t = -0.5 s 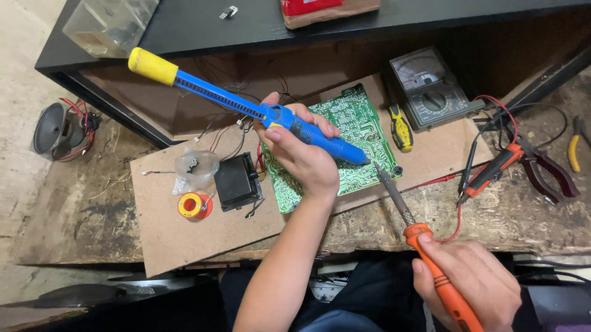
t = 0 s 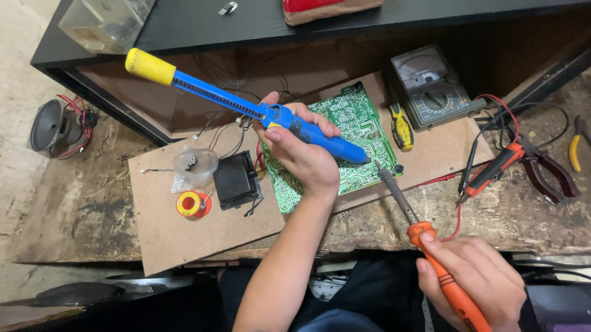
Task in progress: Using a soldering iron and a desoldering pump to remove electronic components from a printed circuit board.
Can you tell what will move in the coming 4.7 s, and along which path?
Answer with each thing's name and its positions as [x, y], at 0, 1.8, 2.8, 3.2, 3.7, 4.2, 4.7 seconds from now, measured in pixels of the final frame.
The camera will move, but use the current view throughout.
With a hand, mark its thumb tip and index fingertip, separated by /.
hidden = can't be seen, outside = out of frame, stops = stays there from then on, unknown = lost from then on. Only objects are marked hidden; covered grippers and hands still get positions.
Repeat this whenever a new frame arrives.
blue and yellow desoldering pump: [263, 113] [356, 219] hidden hidden hidden hidden hidden
orange-handled soldering iron: [427, 240] [480, 251] [478, 176] [477, 149] [468, 142] [468, 144] [456, 123]
green printed circuit board: [332, 143] [332, 143] [323, 151] stops
left hand: [268, 132]/[277, 97] [388, 272]/[402, 202] [355, 200]/[339, 172] stops
right hand: [423, 254]/[425, 241] [451, 275]/[462, 263] unknown

